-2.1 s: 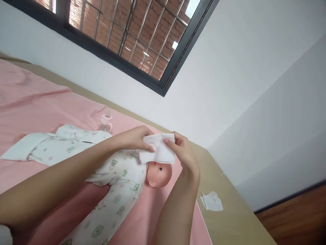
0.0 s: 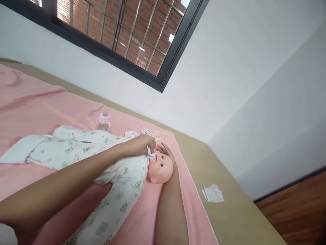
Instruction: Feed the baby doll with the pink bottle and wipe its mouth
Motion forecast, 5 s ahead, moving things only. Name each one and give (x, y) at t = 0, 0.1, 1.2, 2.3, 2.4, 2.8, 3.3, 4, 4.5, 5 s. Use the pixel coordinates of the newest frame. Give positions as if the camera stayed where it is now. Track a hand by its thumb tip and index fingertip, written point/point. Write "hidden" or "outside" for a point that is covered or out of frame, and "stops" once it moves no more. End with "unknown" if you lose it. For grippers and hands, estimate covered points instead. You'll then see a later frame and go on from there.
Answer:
left hand: (143, 148)/(152, 155) (143, 150)/(153, 157) (147, 146)/(159, 152) (146, 151)/(156, 158) (145, 150)/(156, 157) (146, 146)/(155, 150) (143, 147)/(153, 153) (145, 151)/(155, 158) (146, 151)/(156, 157) (147, 148)/(157, 152)
right hand: (165, 144)/(163, 142) (165, 145)/(162, 142) (162, 147)/(161, 142) (160, 149)/(160, 142) (160, 149)/(160, 142) (160, 148)/(157, 144) (159, 150)/(159, 144) (160, 147)/(159, 142) (159, 148)/(159, 142) (159, 150)/(159, 144)

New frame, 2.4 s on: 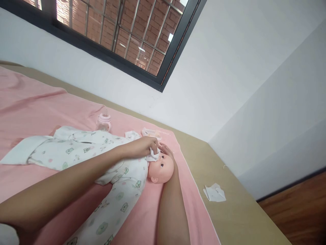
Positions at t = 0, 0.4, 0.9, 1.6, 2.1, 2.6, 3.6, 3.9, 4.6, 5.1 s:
white tissue: (153, 155) (153, 149) (153, 150) (153, 155) (155, 155) (154, 151) (152, 155) (153, 146) (137, 139) (126, 128)
left hand: (145, 150)/(156, 157) (146, 146)/(155, 150) (144, 147)/(153, 152) (146, 151)/(155, 158) (146, 151)/(157, 157) (147, 147)/(157, 152) (144, 151)/(155, 157) (147, 144)/(155, 147) (145, 130)/(149, 134) (142, 121)/(141, 125)
right hand: (161, 148)/(161, 142) (160, 148)/(158, 144) (159, 150)/(159, 144) (160, 147)/(159, 142) (160, 147)/(159, 142) (159, 149)/(159, 144) (158, 149)/(158, 144) (161, 146)/(160, 142) (148, 141)/(150, 126) (159, 132)/(158, 128)

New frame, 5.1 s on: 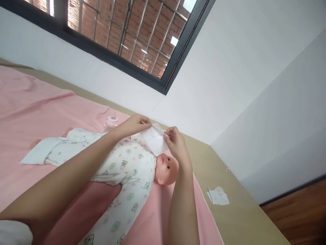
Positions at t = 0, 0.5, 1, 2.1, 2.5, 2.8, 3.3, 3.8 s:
pink baby bottle: (112, 122) (112, 122) (112, 123) (117, 116) (141, 124) (153, 137) (155, 140) (155, 139)
clear bottle cap: hidden (173, 156) (173, 156) (182, 153) (185, 152) (192, 134) (176, 128) (172, 128)
white tissue: (154, 139) (170, 137) (156, 126) (161, 136) (161, 136) (161, 136) hidden hidden
right hand: (166, 136)/(165, 132) (180, 139)/(177, 134) (164, 134)/(163, 126) unknown

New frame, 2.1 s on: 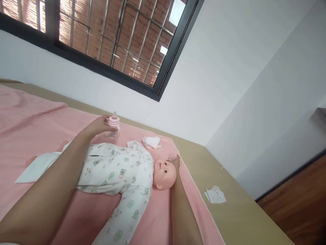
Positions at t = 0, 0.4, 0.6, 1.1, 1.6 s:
pink baby bottle: (113, 126) (137, 133) (149, 144) (151, 147) (151, 146)
clear bottle cap: (177, 156) (180, 155) (184, 139) (168, 136) (165, 135)
left hand: (118, 128)/(114, 119) (141, 135)/(141, 124) (152, 147)/(154, 132) (154, 149)/(155, 126) (152, 148)/(152, 125)

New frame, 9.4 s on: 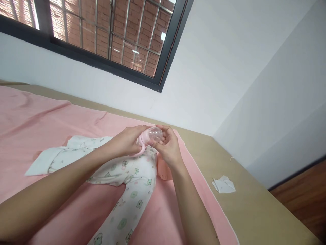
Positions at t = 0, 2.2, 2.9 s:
pink baby bottle: (144, 139) (116, 127) (116, 127)
clear bottle cap: (156, 135) (181, 154) (182, 154)
left hand: (138, 144)/(153, 131) (117, 131)/(113, 122) (113, 129)/(110, 121)
right hand: (147, 142)/(156, 127) (186, 147)/(188, 148) (186, 147)/(188, 148)

